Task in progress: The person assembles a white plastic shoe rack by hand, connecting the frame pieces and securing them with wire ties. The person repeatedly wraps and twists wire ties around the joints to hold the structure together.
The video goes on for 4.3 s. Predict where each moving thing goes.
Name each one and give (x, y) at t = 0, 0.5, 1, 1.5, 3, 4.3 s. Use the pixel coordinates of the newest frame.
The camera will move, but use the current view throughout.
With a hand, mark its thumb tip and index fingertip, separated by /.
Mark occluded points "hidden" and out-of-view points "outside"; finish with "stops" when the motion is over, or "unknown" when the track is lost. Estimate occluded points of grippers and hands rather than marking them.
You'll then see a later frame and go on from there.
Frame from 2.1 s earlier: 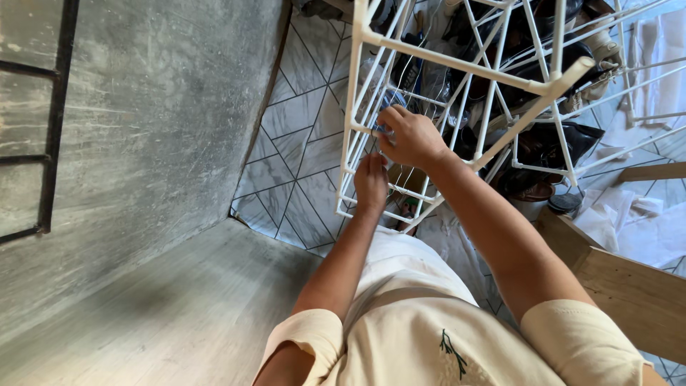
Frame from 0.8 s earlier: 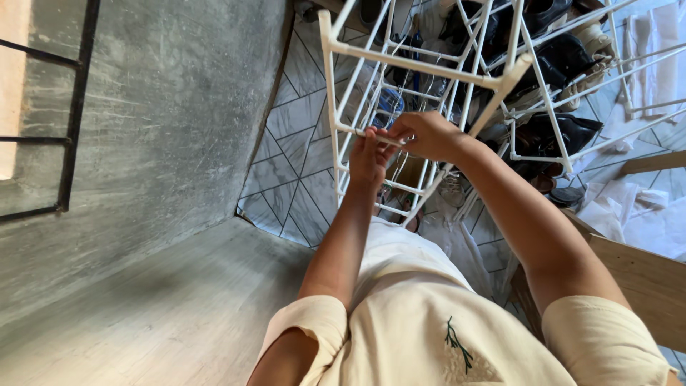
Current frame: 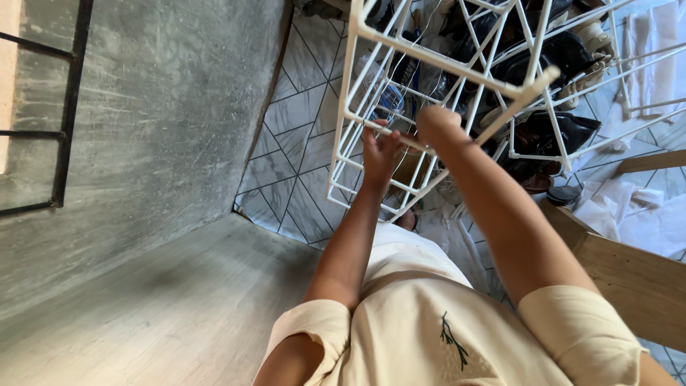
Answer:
white plastic shoe rack frame: (418, 91) (432, 82) (437, 96) (428, 92) (401, 93) (428, 89)
thin metal tie wire: (405, 123) (424, 153) (414, 143) (410, 141) (400, 132) (427, 142)
left hand: (396, 132)/(389, 123) (405, 118)/(401, 127) (406, 120)/(403, 129) (399, 121)/(397, 127) (387, 131)/(381, 132) (415, 122)/(399, 118)
right hand: (415, 144)/(424, 131) (449, 199)/(441, 194) (416, 175)/(417, 158) (409, 168)/(413, 164) (420, 139)/(434, 130) (435, 177)/(435, 154)

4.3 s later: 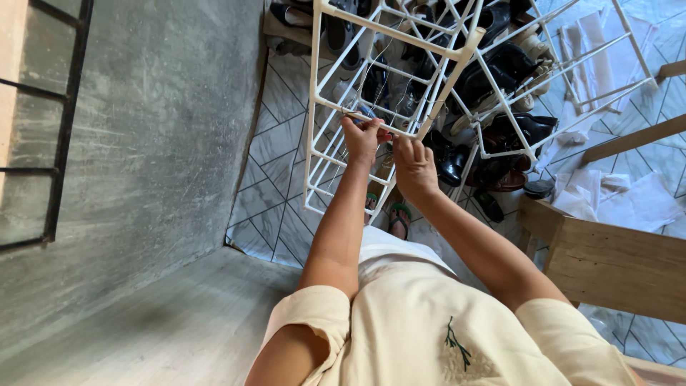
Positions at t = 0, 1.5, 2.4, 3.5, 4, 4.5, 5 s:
white plastic shoe rack frame: (384, 86) (398, 75) (399, 72) (366, 75) (335, 81) (328, 92) (320, 100)
thin metal tie wire: (390, 133) (402, 112) (408, 126) (361, 112) (356, 110) (334, 120) (336, 110)
left hand: (377, 117)/(362, 116) (394, 113)/(376, 111) (392, 105)/(378, 104) (364, 131)/(356, 130) (331, 129)/(326, 130) (315, 161)/(309, 162) (286, 174)/(279, 177)
right hand: (401, 163)/(397, 141) (410, 104)/(414, 105) (405, 149)/(410, 143) (364, 115)/(366, 93) (388, 102)/(383, 90) (340, 103)/(342, 118) (353, 98)/(343, 115)

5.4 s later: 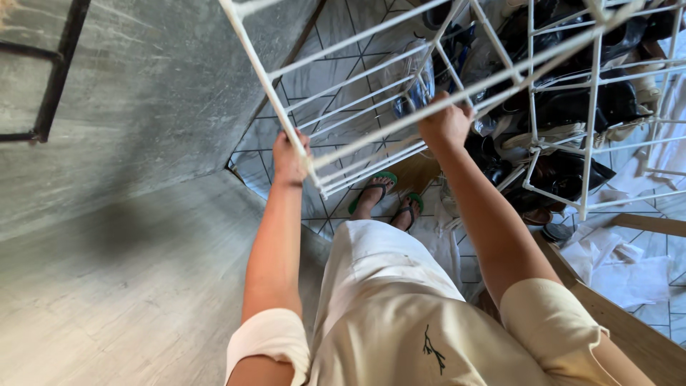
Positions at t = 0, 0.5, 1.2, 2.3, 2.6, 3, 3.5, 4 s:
white plastic shoe rack frame: (391, 86) (396, 83) (392, 80) (368, 104) (346, 95) (370, 98) (422, 143) (409, 133)
thin metal tie wire: hidden hidden (419, 123) (448, 108) (435, 117) (416, 130) (389, 149) (397, 133)
left hand: (307, 139)/(299, 136) (285, 142)/(273, 134) (415, 128)/(414, 130) (433, 114)/(423, 131) (420, 109)/(408, 125) (412, 105)/(393, 125) (426, 152)/(411, 153) (423, 162)/(412, 165)
right hand: (422, 108)/(428, 108) (425, 104)/(424, 112) (427, 119)/(434, 116) (484, 108)/(491, 84) (468, 137)/(474, 119) (412, 210)/(412, 197) (372, 247)/(363, 227) (403, 215)/(400, 199)

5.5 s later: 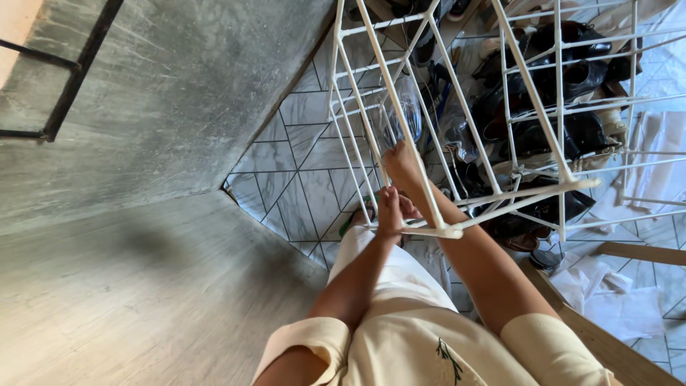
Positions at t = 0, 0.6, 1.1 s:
thin metal tie wire: (384, 172) (382, 157) (378, 146)
left hand: (389, 185)/(398, 189) (374, 168)/(389, 178) (360, 166)/(376, 175)
right hand: (390, 156)/(395, 157) (384, 163)/(389, 161) (377, 168)/(385, 163)

